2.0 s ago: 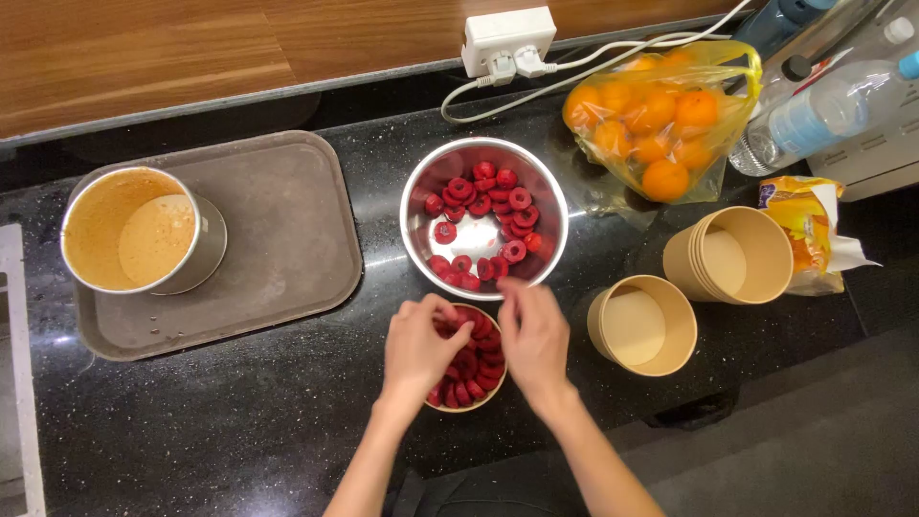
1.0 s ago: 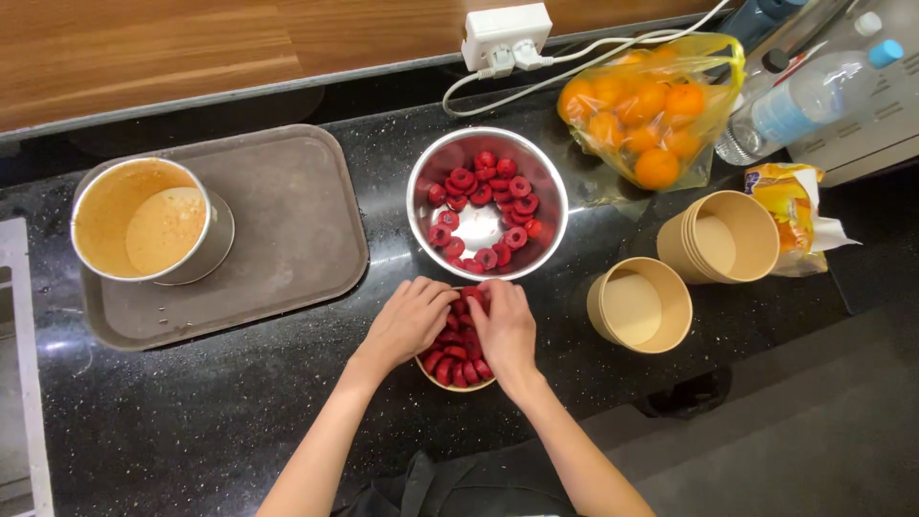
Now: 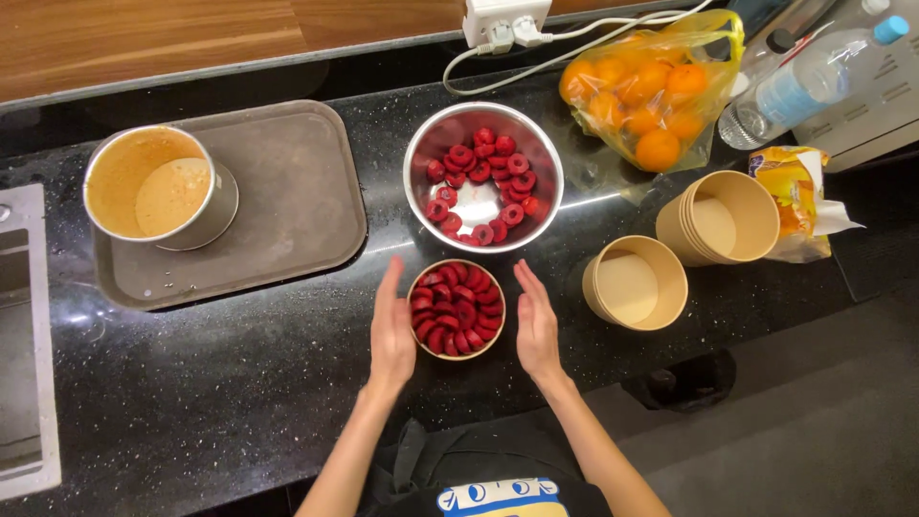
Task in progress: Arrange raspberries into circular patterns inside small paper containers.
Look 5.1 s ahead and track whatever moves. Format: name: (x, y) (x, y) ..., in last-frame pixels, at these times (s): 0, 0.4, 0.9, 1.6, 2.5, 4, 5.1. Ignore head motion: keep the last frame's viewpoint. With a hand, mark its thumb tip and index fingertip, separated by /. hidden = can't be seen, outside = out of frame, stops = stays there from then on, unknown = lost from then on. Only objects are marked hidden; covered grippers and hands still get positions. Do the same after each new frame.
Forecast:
paper bowl filled with red fruit: (455, 309) (463, 309) (459, 311) (453, 312) (460, 324) outside outside
left hand: (412, 301)/(407, 263) (452, 321)/(424, 279) (435, 350)/(430, 333) (417, 293)/(414, 277) (433, 295)/(427, 285) outside outside
right hand: (516, 299)/(512, 270) (485, 316)/(506, 274) (471, 355)/(475, 333) (517, 316)/(516, 299) (521, 307)/(511, 296) unknown

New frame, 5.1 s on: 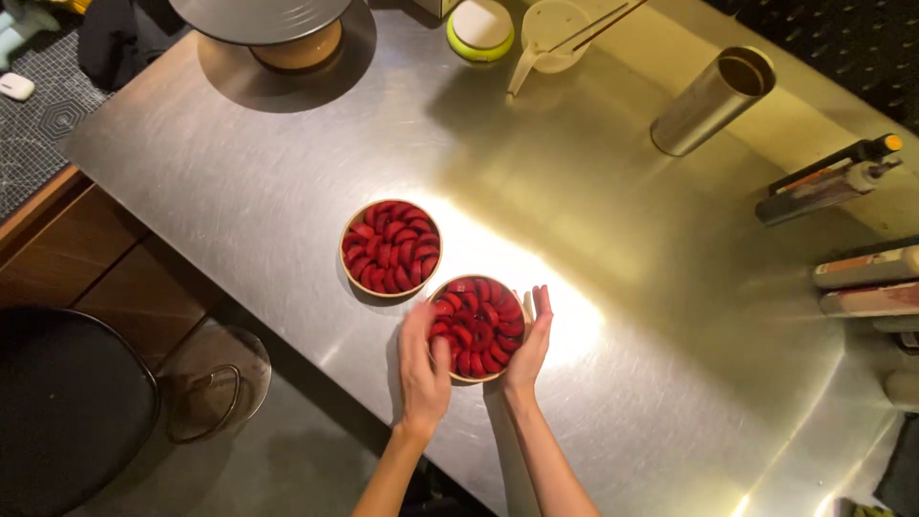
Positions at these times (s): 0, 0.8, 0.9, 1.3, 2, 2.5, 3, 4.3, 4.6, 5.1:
paper bowl filled with red fruit: (475, 329) (450, 277) (454, 269) (458, 218) (464, 230) (449, 255) (449, 255) hidden hidden hidden
left hand: (434, 336)/(422, 303) (453, 292)/(455, 229) (456, 283)/(460, 220) (420, 226)/(429, 175) (499, 286)/(514, 225) (476, 382)/(492, 307) outside outside outside outside
right hand: (550, 315)/(542, 289) (517, 296)/(519, 272) (517, 289)/(518, 266) (513, 246)/(539, 234) (546, 369)/(574, 356) outside outside outside outside outside

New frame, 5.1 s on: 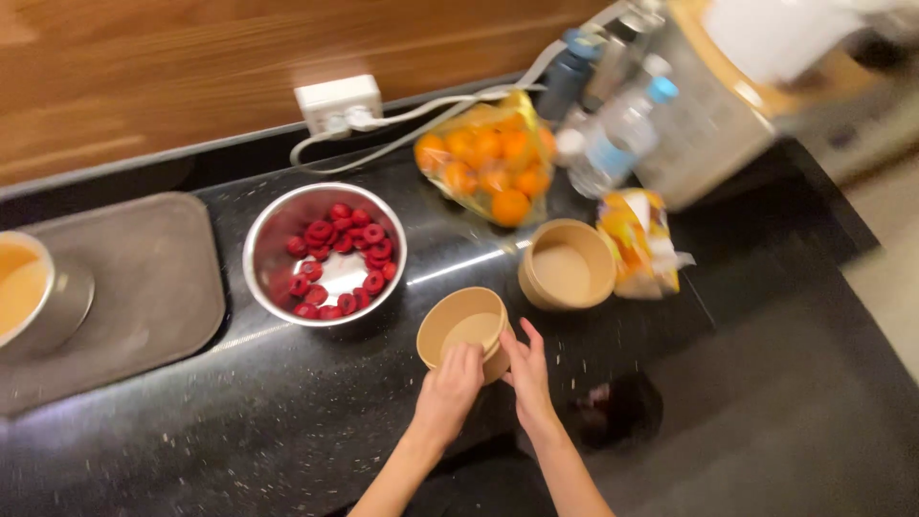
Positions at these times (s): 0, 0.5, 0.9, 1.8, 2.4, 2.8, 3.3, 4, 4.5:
kraft paper bowl: (462, 330) (471, 314) (399, 373) (387, 346) (479, 282) (481, 283) (348, 357) (329, 349) (329, 349)
kraft paper bowl: (485, 356) (507, 329) (439, 218) stops
left hand: (476, 365)/(475, 352) (489, 347)/(482, 336) (411, 428)/(413, 401) (448, 373)/(428, 340) (509, 318)/(511, 302) (512, 322)/(506, 307) (379, 398)/(376, 385) (282, 376)/(254, 358) (303, 371)/(279, 352)
right hand: (506, 334)/(517, 322) (502, 329)/(533, 289) (515, 308)/(526, 306) unknown

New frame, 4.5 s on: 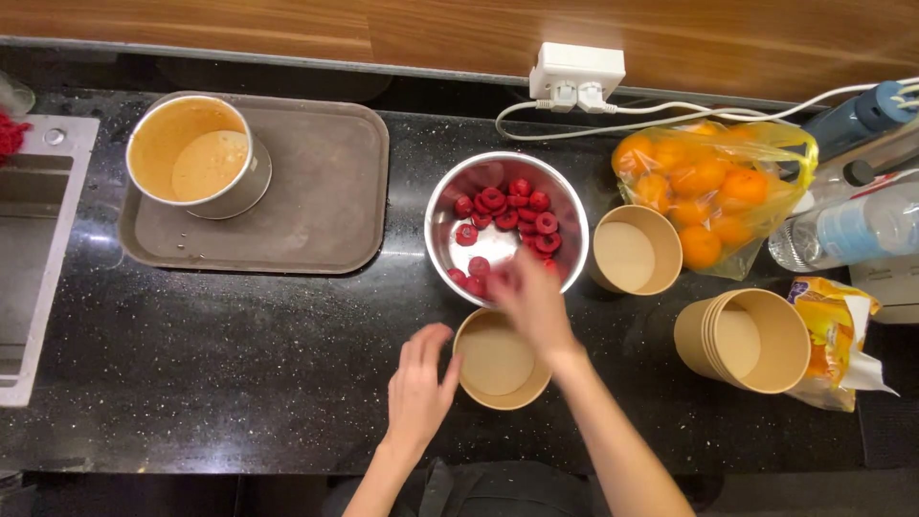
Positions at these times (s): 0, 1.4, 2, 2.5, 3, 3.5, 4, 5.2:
red fruit piece: hidden hidden (461, 269) (461, 262) (488, 336) hidden hidden hidden
left hand: (461, 360)/(444, 331) (471, 392)/(478, 357) (464, 390)/(474, 375) (468, 394)/(478, 352) (466, 387)/(473, 358) stops
right hand: (488, 282)/(497, 268) (474, 371)/(478, 355) (474, 276)/(456, 251) (464, 256)/(454, 254) (488, 340)/(490, 325) (478, 351)/(471, 338) (502, 320)/(498, 309) (477, 342)/(472, 322)

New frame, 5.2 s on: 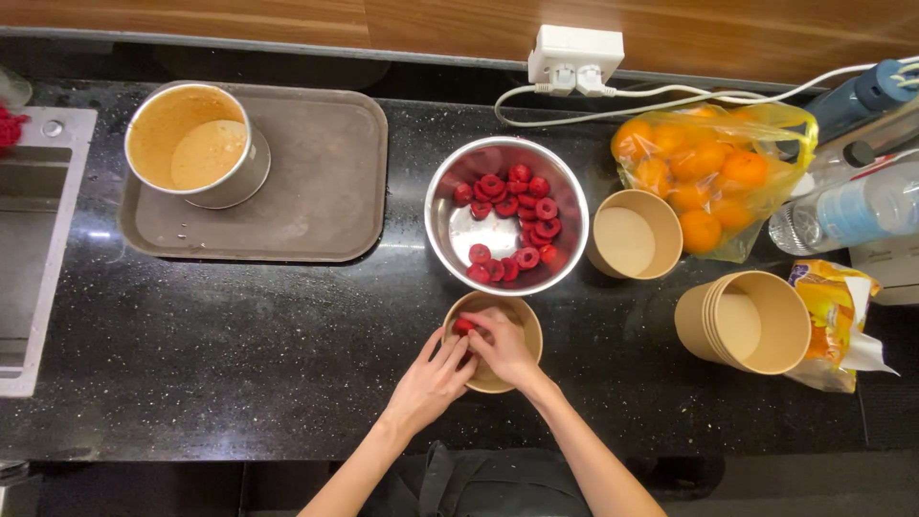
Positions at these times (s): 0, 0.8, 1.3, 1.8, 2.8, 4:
small bunch of red fruit pieces: (465, 326) (470, 323) (489, 337) (523, 353) (546, 332) (463, 316)
left hand: (462, 386)/(471, 354) (462, 388)/(470, 351) (474, 377)/(464, 340) (513, 374)/(506, 342) (485, 294)/(476, 284) (453, 348)/(448, 340)
right hand: (471, 335)/(467, 316) (467, 341)/(454, 329) (502, 339)/(492, 323) (542, 346)/(502, 307) (522, 340)/(528, 312) (461, 329)/(464, 306)

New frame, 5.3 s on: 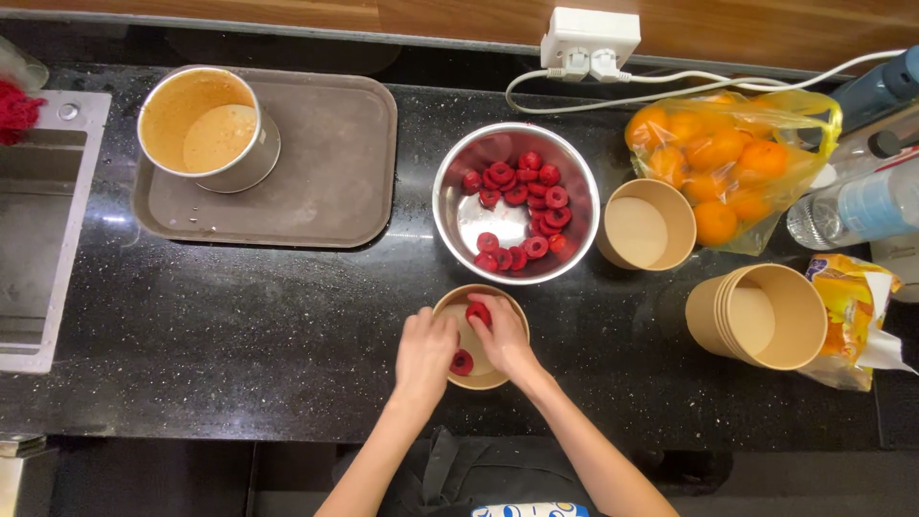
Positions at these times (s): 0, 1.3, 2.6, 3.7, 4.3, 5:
small bunch of red fruit pieces: (478, 312) (451, 340) hidden hidden hidden hidden
red fruit piece: hidden hidden hidden (483, 250) (483, 230) (447, 301)
left hand: (452, 341)/(449, 328) (434, 337)/(438, 321) (423, 348)/(426, 317) (422, 347)/(430, 318) (431, 349)/(433, 312) (440, 348)/(438, 313)
right hand: (472, 316)/(474, 294) (449, 355)/(452, 340) (494, 268)/(478, 249) (455, 314)/(452, 299) (482, 248)/(486, 221) (449, 309)/(450, 294)

